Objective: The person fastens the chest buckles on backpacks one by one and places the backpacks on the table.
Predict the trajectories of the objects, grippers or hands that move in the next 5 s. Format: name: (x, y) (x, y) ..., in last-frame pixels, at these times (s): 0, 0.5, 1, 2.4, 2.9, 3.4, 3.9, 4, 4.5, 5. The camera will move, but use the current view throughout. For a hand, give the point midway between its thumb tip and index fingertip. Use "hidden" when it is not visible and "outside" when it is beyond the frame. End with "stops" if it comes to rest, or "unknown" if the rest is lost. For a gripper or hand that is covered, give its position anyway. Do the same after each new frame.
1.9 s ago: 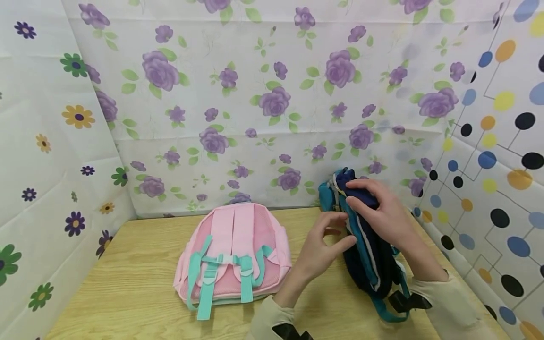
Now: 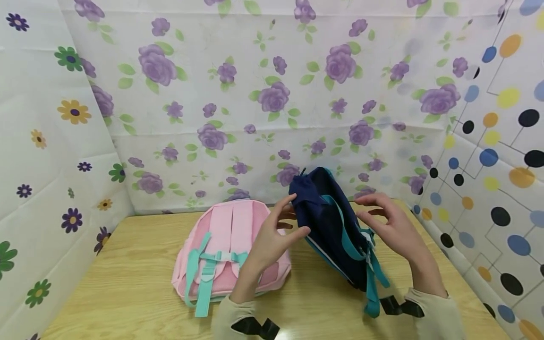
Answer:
navy blue backpack with teal straps: (332, 227) (327, 227) (321, 226) (327, 232) (334, 242) (342, 242) stops
left hand: (299, 210) (288, 209) (280, 208) (281, 234) (294, 247) (307, 254) (313, 259) (315, 261) (312, 260) (323, 246)
right hand: (353, 206) (363, 211) (356, 233) (361, 238) (362, 240) (370, 239) stops

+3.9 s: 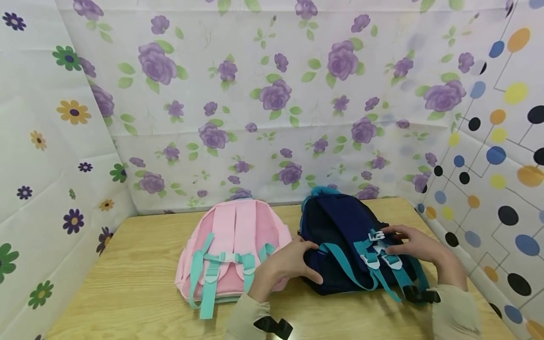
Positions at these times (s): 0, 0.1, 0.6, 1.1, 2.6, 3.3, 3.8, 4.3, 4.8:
left hand: (316, 259) (318, 261) (315, 260) (326, 246) (369, 235) (367, 236) (354, 231) (341, 230) (340, 231)
right hand: (376, 237) (377, 239) (375, 239) (377, 238) (371, 242) (370, 245) (369, 243) (367, 243) (359, 246)

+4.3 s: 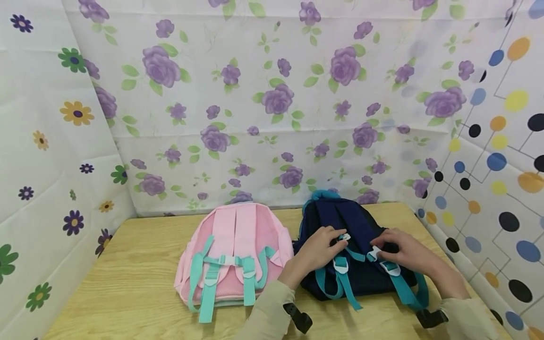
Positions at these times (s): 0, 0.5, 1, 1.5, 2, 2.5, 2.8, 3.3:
right hand: (368, 247) (360, 250) (359, 248) (359, 240) (357, 239) (355, 240) stops

